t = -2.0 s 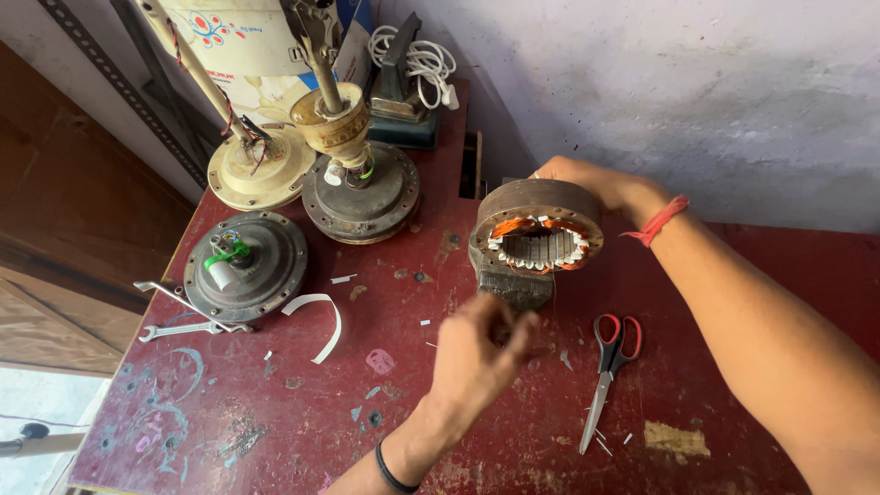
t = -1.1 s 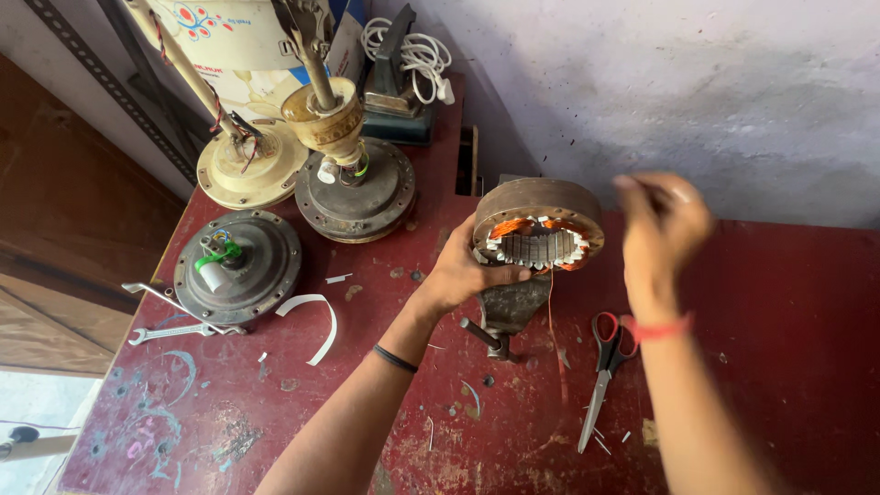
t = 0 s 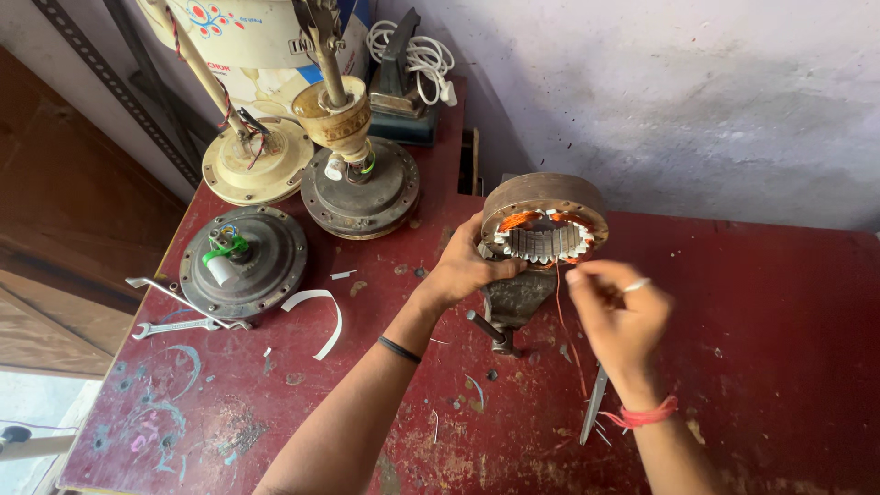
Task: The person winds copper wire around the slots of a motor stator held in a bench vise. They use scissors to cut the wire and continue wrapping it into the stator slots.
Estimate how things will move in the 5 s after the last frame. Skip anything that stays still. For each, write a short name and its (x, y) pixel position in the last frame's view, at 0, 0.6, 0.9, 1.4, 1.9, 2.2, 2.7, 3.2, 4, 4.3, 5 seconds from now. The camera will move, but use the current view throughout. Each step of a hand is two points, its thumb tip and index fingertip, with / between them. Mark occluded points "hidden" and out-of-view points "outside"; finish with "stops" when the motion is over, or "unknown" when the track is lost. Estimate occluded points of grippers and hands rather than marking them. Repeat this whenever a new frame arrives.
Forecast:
thin copper wire: (561, 313) (564, 318) (562, 320) (560, 279) (557, 286) (564, 316) (564, 317) (563, 323) (540, 264) (542, 262) (531, 262)
right hand: (571, 274)/(580, 261) (545, 264)/(559, 217) (548, 264)/(554, 222) (557, 286)/(567, 280) (550, 299)/(571, 290) (551, 269)/(596, 202) (545, 270)/(554, 234) (549, 273)/(573, 226) (532, 269)/(539, 258) (540, 260)/(538, 263) (530, 264)/(529, 266)

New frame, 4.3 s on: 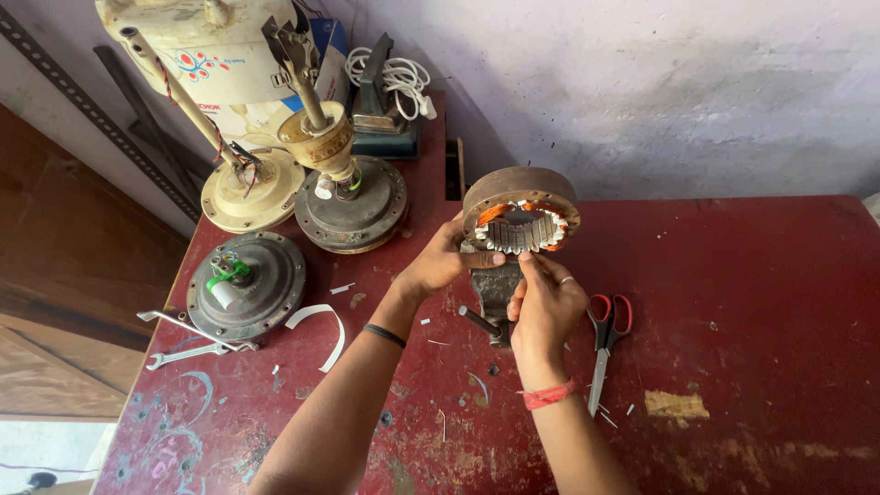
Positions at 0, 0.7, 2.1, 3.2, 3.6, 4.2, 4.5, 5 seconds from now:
thin copper wire: (529, 256) (520, 257) (571, 344) (574, 361) (556, 368) (521, 260) (524, 259) (537, 264)
right hand: (527, 254)/(526, 258) (518, 259)/(518, 261) (508, 279)/(516, 261) (531, 298)/(525, 245) (495, 309)/(504, 267) (538, 309)/(526, 253) (530, 315)/(527, 252) (537, 272)/(569, 253)

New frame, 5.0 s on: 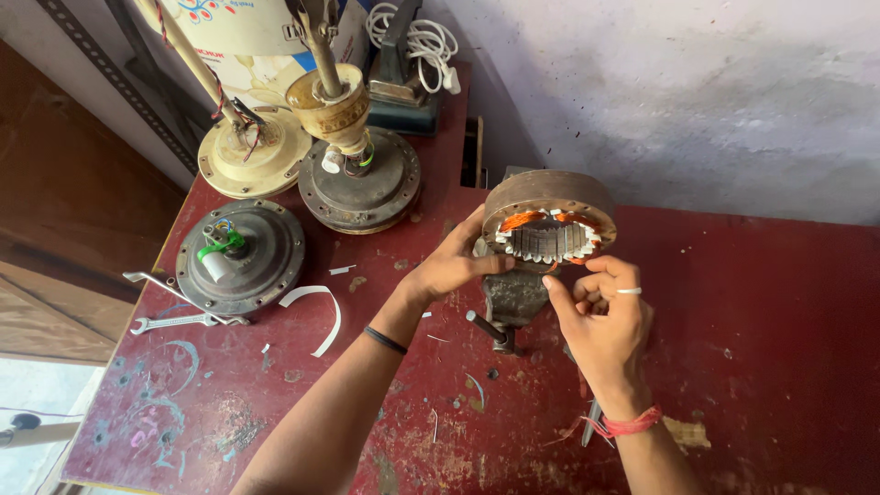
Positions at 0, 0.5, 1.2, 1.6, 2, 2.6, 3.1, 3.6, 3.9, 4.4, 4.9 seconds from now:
thin copper wire: (553, 272) (555, 270) (563, 324) (546, 274) (562, 334) (543, 347) (556, 286) (561, 336) (573, 332) (571, 325) (553, 279)
left hand: (514, 267)/(517, 199) (522, 275)/(530, 216) (520, 272)/(529, 222) (522, 277)/(525, 211) (522, 276)/(526, 214) (523, 278)/(526, 216) (520, 279)/(526, 219) (519, 276)/(529, 225) (520, 272)/(526, 222) (516, 270)/(519, 220) (518, 270)/(520, 219)
right hand: (552, 281)/(590, 265) (552, 275)/(595, 267) (592, 264)/(631, 236) (540, 283)/(557, 275) (556, 281)/(558, 284) (551, 277)/(558, 279) (548, 295)/(555, 295) (567, 268)/(626, 204) (548, 265)/(560, 214) (554, 267)/(583, 217) (556, 288)/(564, 282)

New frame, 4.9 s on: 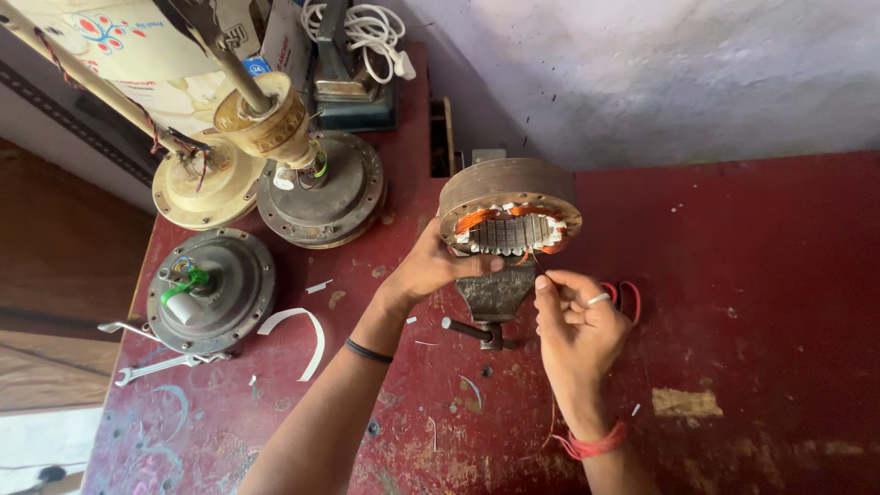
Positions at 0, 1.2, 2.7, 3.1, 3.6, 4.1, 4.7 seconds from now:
thin copper wire: (538, 272) (537, 288) (575, 338) (535, 264) stops
left hand: (499, 267)/(496, 211) (508, 275)/(513, 213) (495, 258)/(496, 202) (495, 266)/(496, 198) (453, 204)/(494, 192) (488, 181)/(515, 191) (484, 191)/(512, 187)
right hand: (542, 283)/(549, 275) (529, 313)/(534, 305) (527, 256)/(547, 186) (533, 274)/(554, 256) (546, 270)/(548, 279) (541, 264)/(541, 280) (540, 277)/(538, 292)

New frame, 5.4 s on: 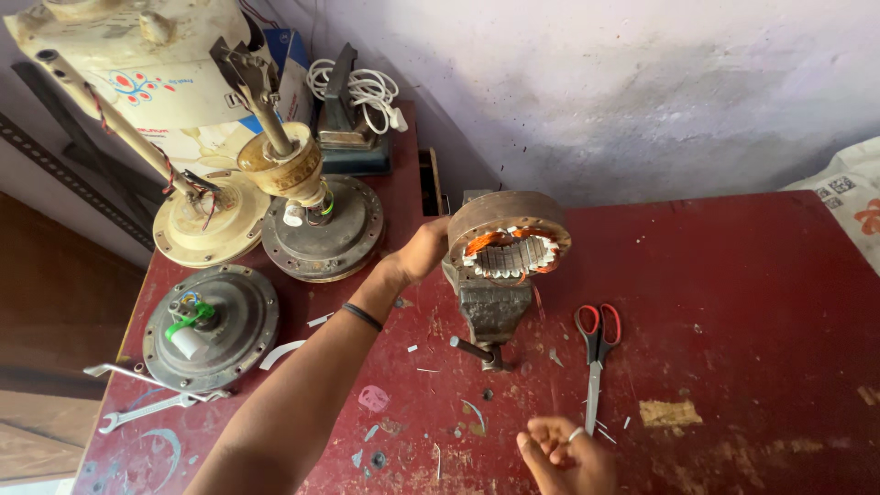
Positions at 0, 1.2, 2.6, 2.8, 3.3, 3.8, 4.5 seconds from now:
thin copper wire: (536, 296) (527, 272) (525, 331) (524, 359) (545, 364) (530, 303) (516, 367)
left hand: (461, 231)/(477, 236) (489, 280)/(497, 226) (500, 283)/(499, 230) stops
right hand: (523, 433)/(531, 428) (525, 275)/(527, 281) (528, 364)/(525, 372) (523, 434)/(525, 439) (527, 283)/(537, 269) (538, 326)/(536, 325) (536, 476)/(540, 478)

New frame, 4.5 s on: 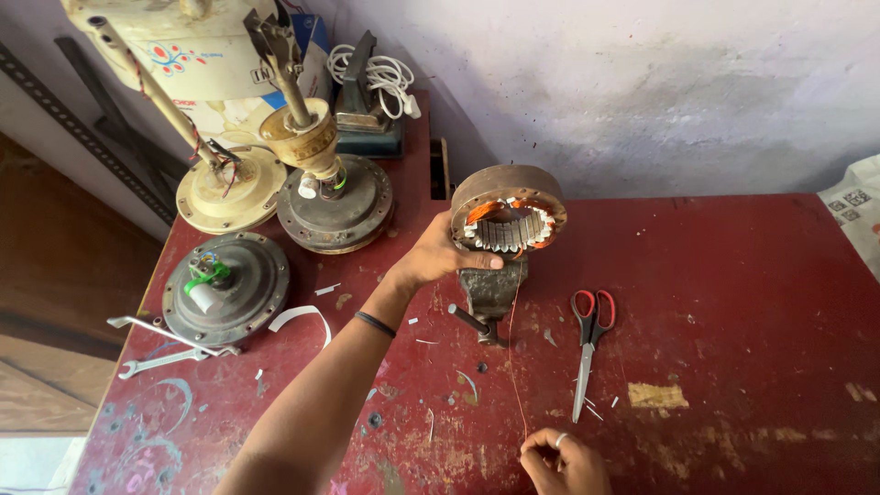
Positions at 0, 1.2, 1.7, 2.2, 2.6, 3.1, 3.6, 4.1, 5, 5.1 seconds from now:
thin copper wire: (512, 351) (516, 307) (516, 294) (523, 302) (533, 310) (524, 250) (526, 253) (506, 261) (520, 240) (520, 241)
left hand: (498, 266)/(501, 216) (509, 302)/(509, 290) (511, 298)/(510, 287) (509, 293)/(507, 282) (512, 291)/(506, 282) (502, 271)/(491, 264) (428, 183)/(461, 195) (479, 164)/(506, 206) (451, 184)/(471, 207) (456, 187)/(473, 207)
right hand: (525, 454)/(529, 458) (535, 348)/(525, 357) (576, 416)/(550, 421) (639, 332)/(627, 307) (572, 310)/(574, 302) (545, 248)/(557, 254) (536, 234)/(544, 245) (527, 232)/(537, 234) (500, 264)/(507, 260) (499, 264)/(503, 263)

